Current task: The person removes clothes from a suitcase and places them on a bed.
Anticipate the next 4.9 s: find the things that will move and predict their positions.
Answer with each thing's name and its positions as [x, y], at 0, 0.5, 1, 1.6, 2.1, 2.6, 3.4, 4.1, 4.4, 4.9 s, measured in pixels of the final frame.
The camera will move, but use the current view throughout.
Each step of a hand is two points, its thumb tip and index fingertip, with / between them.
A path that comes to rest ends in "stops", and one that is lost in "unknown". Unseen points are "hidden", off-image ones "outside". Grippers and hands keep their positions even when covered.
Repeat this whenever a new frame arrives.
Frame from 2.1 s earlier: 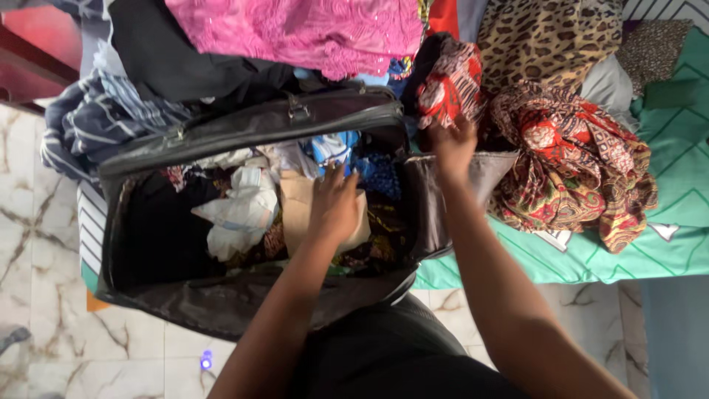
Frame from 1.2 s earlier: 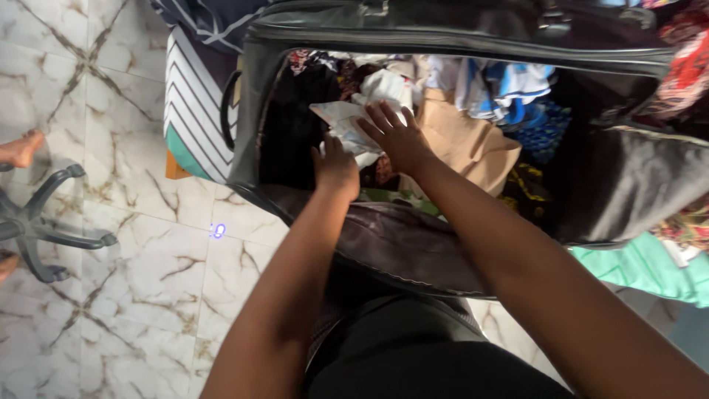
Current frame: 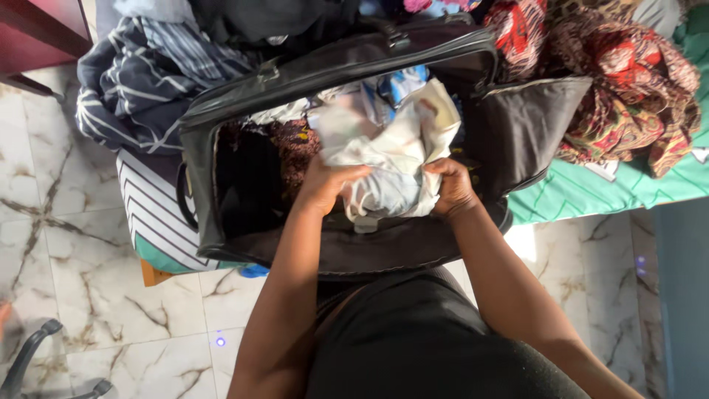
white satin garment with pale print: [388, 153] [380, 128] [505, 36] outside [586, 16] stops
beige garment: [381, 150] [381, 150] [381, 150] [381, 150] [381, 150] [387, 153] [395, 153] [480, 72] outside outside
left hand: [361, 170]/[361, 150] [338, 144]/[337, 116] [505, 26]/[483, 21] [454, 108]/[447, 109] [380, 225]/[364, 220] [385, 244]/[375, 232] [342, 163]/[364, 153] [451, 98]/[433, 93] [513, 69]/[478, 64] [374, 163]/[366, 165]
right hand: [430, 163]/[408, 155] [468, 104]/[441, 99] [578, 24]/[544, 12] outside [412, 140]/[408, 125] [413, 192]/[391, 172] [414, 152]/[390, 156] [494, 91]/[467, 82] outside [519, 17]/[518, 21]

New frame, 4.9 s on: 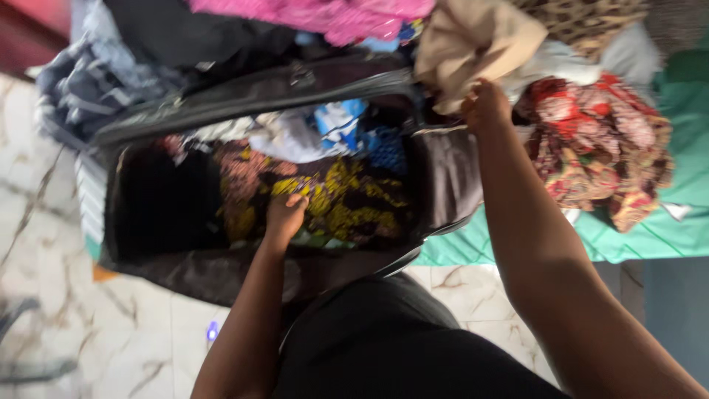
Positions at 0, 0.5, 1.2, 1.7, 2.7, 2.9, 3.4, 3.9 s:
beige garment: [474, 47] [463, 77] stops
brown, yellow and pink floral garment: [321, 199] [321, 199] [321, 199] [305, 211] [331, 232] [372, 242] [305, 225] [396, 123]
left hand: [308, 202]/[304, 201] [306, 271]/[305, 252] [293, 277]/[292, 263] [289, 257]/[290, 240] [327, 217]/[348, 209] [362, 220]/[384, 215] [252, 175]/[272, 162] [278, 205]/[307, 225]
right hand: [477, 77]/[476, 80] [330, 210]/[331, 197] [328, 213]/[315, 188] [294, 226]/[296, 211] [330, 165]/[320, 150] [304, 200]/[295, 204] [311, 218]/[307, 207] [392, 144]/[410, 118]

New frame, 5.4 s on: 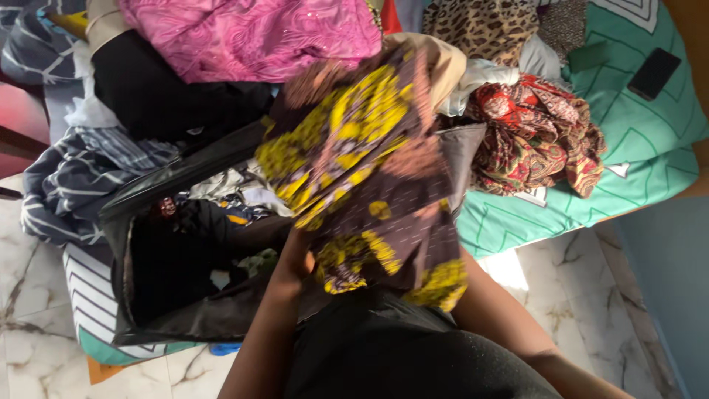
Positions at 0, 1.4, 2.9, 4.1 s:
brown, yellow and pink floral garment: [366, 172] [456, 32] [407, 68] [407, 68]
green and white garment: [257, 264] [257, 264] [306, 270] [279, 189]
left hand: [314, 202]/[328, 207] [312, 250]/[303, 255] [295, 296]/[293, 275] [274, 206]/[205, 182]
right hand: [396, 187]/[367, 190] [447, 73]/[451, 94] [369, 275]/[375, 260] [333, 162]/[323, 161]

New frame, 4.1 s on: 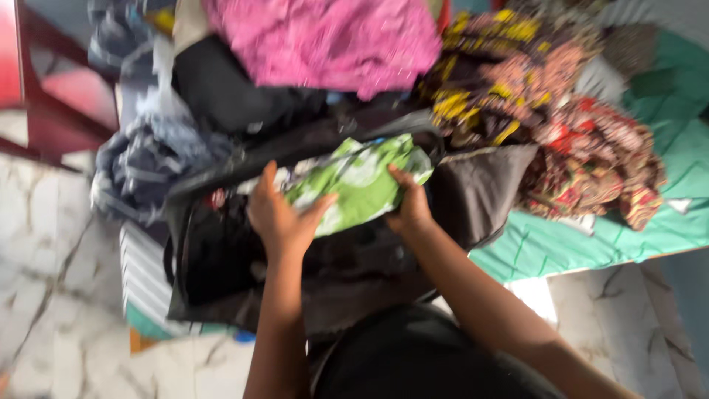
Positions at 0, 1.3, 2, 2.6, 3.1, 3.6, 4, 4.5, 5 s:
green and white garment: [357, 184] [284, 191] [290, 200] [290, 185] [452, 6] [482, 58] [469, 56] [499, 25] [499, 25]
left hand: [332, 200]/[272, 167] [208, 220]/[201, 199] [241, 213]/[243, 205] [268, 182]/[270, 178] [431, 87]/[405, 12] [434, 95]/[460, 49] [427, 93]/[448, 50] [412, 119]/[420, 87] [288, 253]/[282, 242]
right hand: [391, 166]/[379, 163] [352, 184]/[350, 145] [347, 189]/[352, 150] [318, 217]/[289, 164] [465, 46]/outside [477, 91]/[492, 34] [465, 87]/[484, 28] [442, 74]/[455, 44] [306, 218]/[297, 213]

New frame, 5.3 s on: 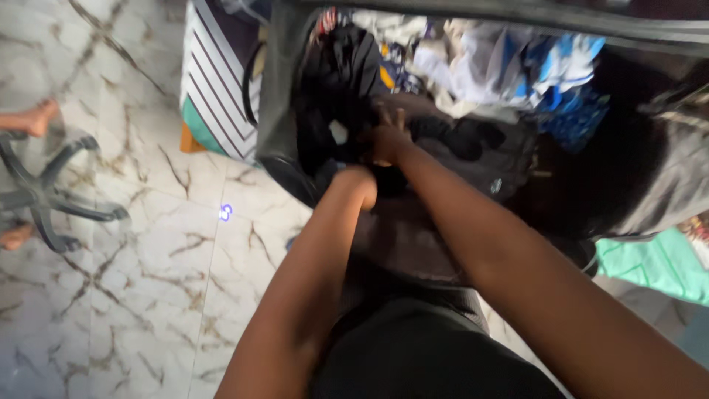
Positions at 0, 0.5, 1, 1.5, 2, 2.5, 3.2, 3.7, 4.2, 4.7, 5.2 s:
shiny black satin garment: [357, 64] [383, 100] [398, 71] [563, 135] hidden outside outside hidden hidden hidden hidden
matte black garment: [323, 111] [323, 93] [357, 75] [498, 118] hidden outside [577, 79] [457, 101] [651, 127] outside outside
left hand: [364, 198]/[363, 173] [332, 103]/[323, 52] [356, 75]/[349, 66] [455, 11]/outside unknown
right hand: [368, 156]/[361, 134] [399, 132]/[407, 106] [407, 106]/[410, 72] [543, 56]/[540, 1] outside outside outside outside outside outside unknown

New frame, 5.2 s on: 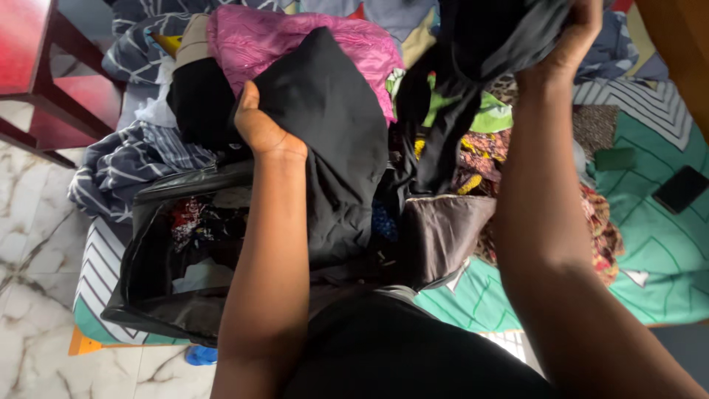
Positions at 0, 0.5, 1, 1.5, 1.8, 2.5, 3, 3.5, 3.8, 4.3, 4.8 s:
shiny black satin garment: [493, 39] [469, 68] [469, 68] [469, 68] [469, 68] [469, 68] [469, 68] [469, 68] [469, 68] hidden hidden
matte black garment: [330, 139] [318, 142] [312, 113] [361, 145] [419, 141] [481, 101] [486, 75] [477, 103] stops
left hand: [247, 81]/[276, 63] [243, 89]/[265, 68] [211, 89]/[233, 81] [299, 130]/[327, 120] [380, 121]/[398, 129] [399, 183]/[391, 192] [334, 201]/[331, 205] [312, 235]/[300, 235] [283, 284]/[276, 280] [274, 286]/[265, 277] [239, 268]/[222, 272]
right hand: [561, 7]/[547, 2] [440, 110]/[491, 84] [391, 129]/[372, 114] [401, 149]/[386, 137] [420, 152]/[418, 139] [488, 131]/[516, 131] [491, 99]/[529, 98] [339, 224]/[339, 201] [342, 283]/[336, 278] [298, 296]/[306, 294] [285, 315]/[290, 307]

